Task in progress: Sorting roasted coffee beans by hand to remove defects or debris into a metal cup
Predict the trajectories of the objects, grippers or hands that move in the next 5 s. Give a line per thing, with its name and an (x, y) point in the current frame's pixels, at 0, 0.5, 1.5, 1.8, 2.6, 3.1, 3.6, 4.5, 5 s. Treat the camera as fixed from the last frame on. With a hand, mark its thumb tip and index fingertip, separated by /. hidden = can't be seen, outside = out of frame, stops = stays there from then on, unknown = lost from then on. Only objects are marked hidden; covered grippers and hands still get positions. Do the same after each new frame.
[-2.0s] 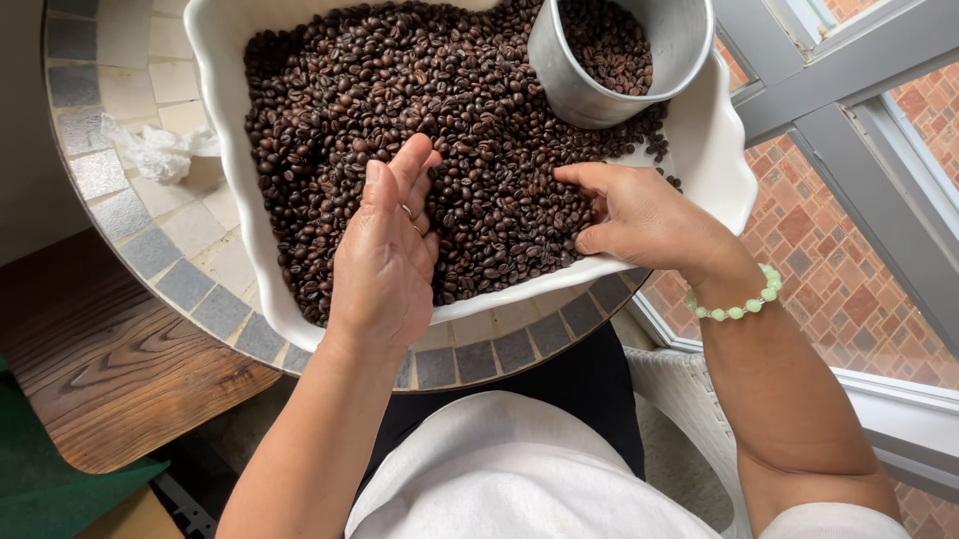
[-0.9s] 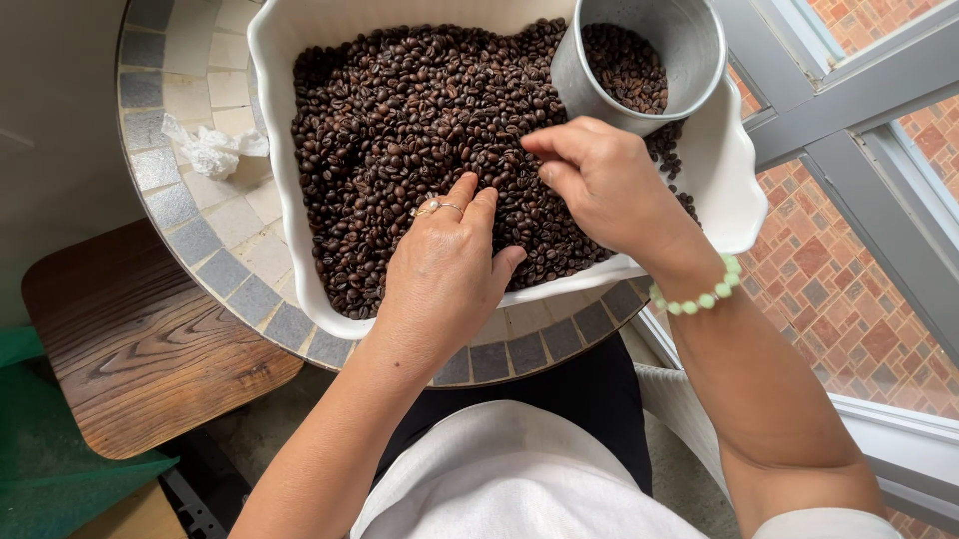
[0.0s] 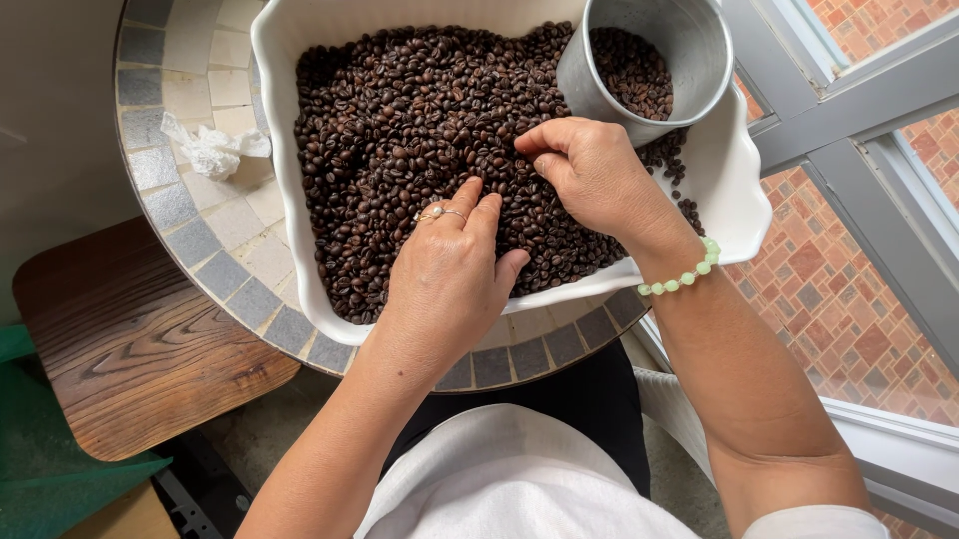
left hand: (520, 257)/(494, 194) (519, 259)/(495, 197) (514, 253)/(500, 203) (516, 253)/(504, 206) (502, 247)/(490, 189) (500, 241)/(501, 185) (518, 249)/(526, 216) (476, 232)/(471, 197) (478, 229)/(474, 196)
right hand: (542, 158)/(516, 146) (521, 171)/(508, 158) (602, 90)/(583, 86) (544, 124)/(515, 91) (567, 210)/(550, 165) (594, 222)/(576, 191) (563, 153)/(520, 107) (569, 234)/(532, 214) (613, 191)/(593, 175)

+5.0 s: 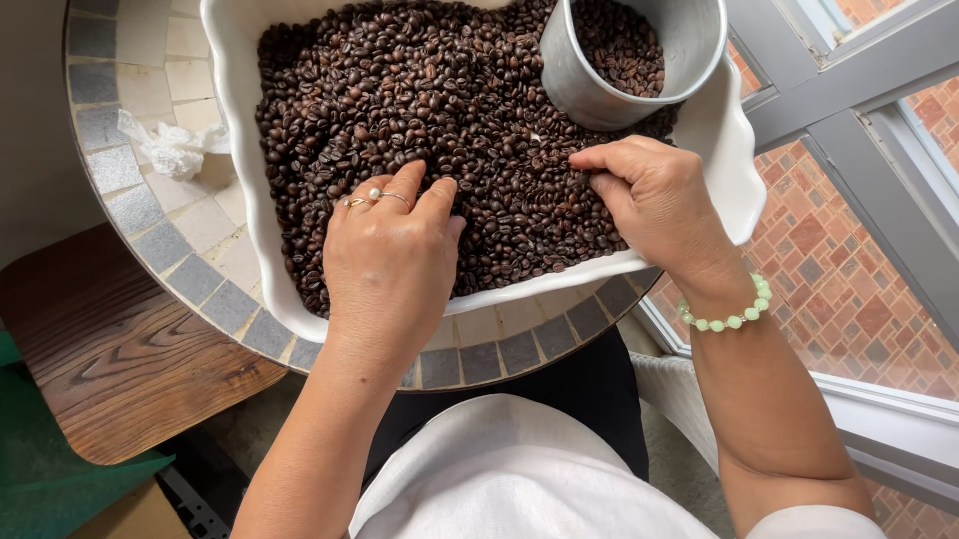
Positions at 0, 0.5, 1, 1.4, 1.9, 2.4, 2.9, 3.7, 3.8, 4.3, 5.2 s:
left hand: (453, 220)/(446, 186) (532, 267)/(514, 249) (491, 239)/(481, 234) (489, 242)/(484, 229) (488, 243)/(485, 227) (487, 244)/(482, 230) (486, 241)/(481, 226) (487, 242)/(484, 227) (487, 242)/(483, 231) (485, 240)/(481, 227) (480, 232)/(480, 218)
right hand: (595, 174)/(573, 158) (586, 180)/(569, 173) (595, 166)/(574, 152) (550, 138)/(514, 128) (524, 147)/(518, 146) (538, 159)/(531, 173) (549, 174)/(526, 180) (605, 73)/(592, 79) (636, 34)/(626, 37) (588, 155)/(567, 146) (600, 198)/(570, 190)

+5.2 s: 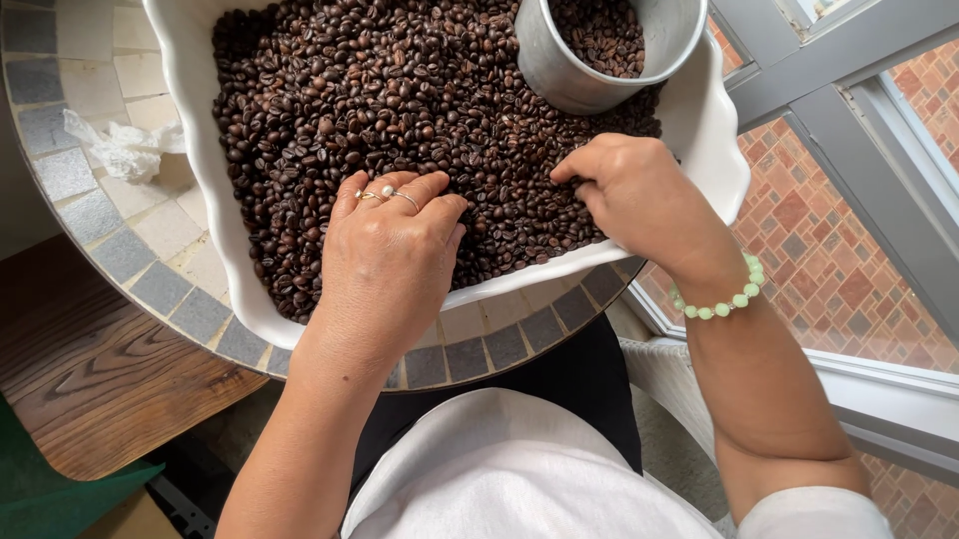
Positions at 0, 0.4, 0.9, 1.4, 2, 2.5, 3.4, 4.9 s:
left hand: (460, 224)/(459, 209) (559, 253)/(570, 219) (454, 231)/(456, 250) (450, 223)/(454, 239) (443, 217)/(454, 230) (441, 216)/(446, 230) (435, 210)/(436, 224) (456, 211)/(478, 200)
right hand: (582, 184)/(551, 177) (594, 172)/(566, 156) (590, 172)/(569, 162) (535, 202)/(513, 169) (591, 169)/(566, 167) (506, 237)/(486, 215) (492, 217)/(496, 219) (556, 190)/(556, 190)

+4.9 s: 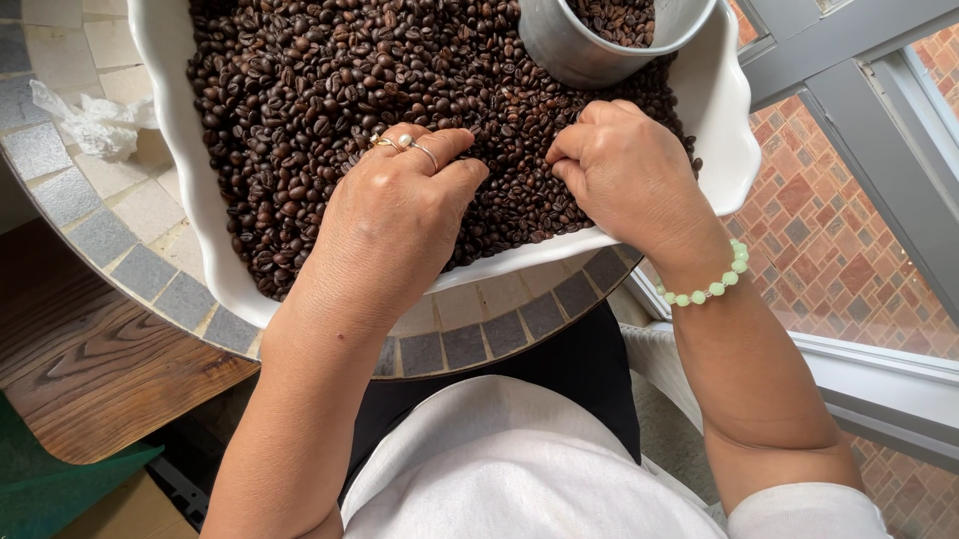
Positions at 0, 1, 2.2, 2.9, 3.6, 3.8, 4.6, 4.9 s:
left hand: (452, 183)/(476, 171) (434, 208)/(440, 228) (448, 187)/(446, 192) (436, 182)/(436, 196) stops
right hand: (558, 164)/(558, 164) (600, 156)/(570, 158) (495, 191)/(460, 142) (618, 159)/(574, 156) (567, 153)/(527, 132) (579, 163)/(530, 151) (616, 152)/(590, 136) (609, 167)/(595, 125)

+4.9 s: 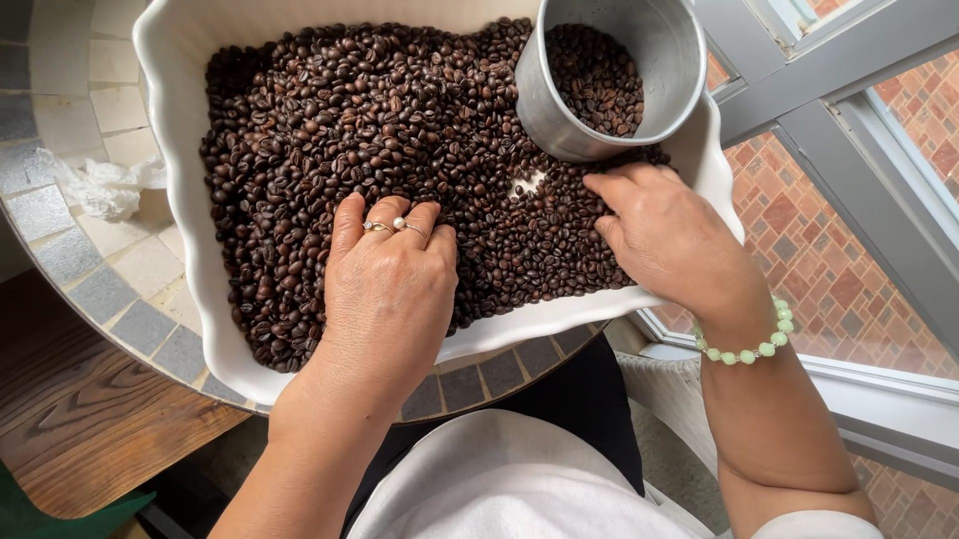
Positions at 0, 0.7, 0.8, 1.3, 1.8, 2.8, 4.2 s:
right hand: (603, 220)/(588, 178) (589, 225)/(564, 194) (588, 225)/(563, 191) (566, 205)/(550, 193) (551, 219)/(529, 212) (603, 176)/(580, 174) (584, 192)/(569, 184)

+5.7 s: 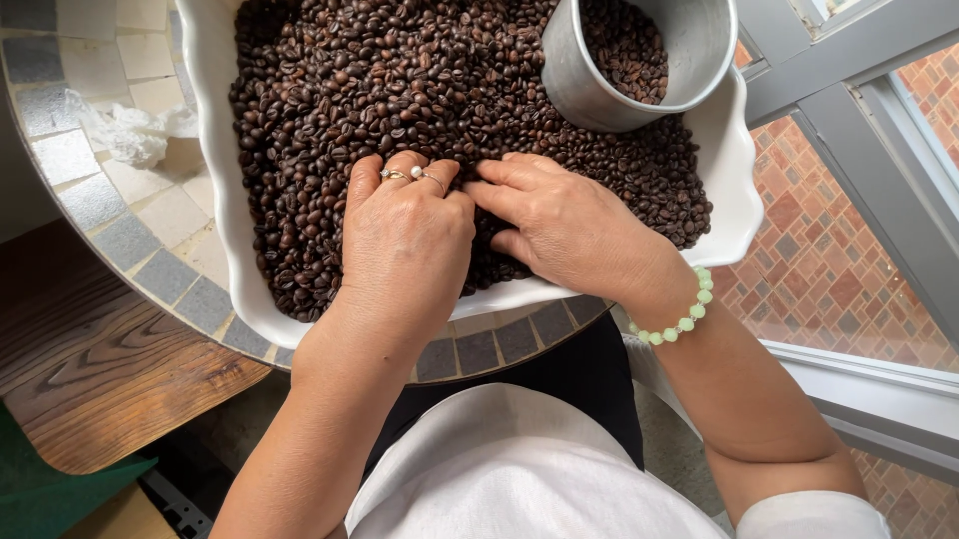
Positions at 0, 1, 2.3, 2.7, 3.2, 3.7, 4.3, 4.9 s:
left hand: (457, 210)/(457, 216) (443, 201)/(444, 215) (429, 187)/(430, 201) stops
right hand: (497, 240)/(470, 191) (608, 182)/(589, 177) (598, 177)/(584, 174) (572, 177)/(558, 194) (556, 175)/(569, 198) (541, 175)/(556, 188) (561, 181)/(558, 186) (564, 207)/(558, 206)

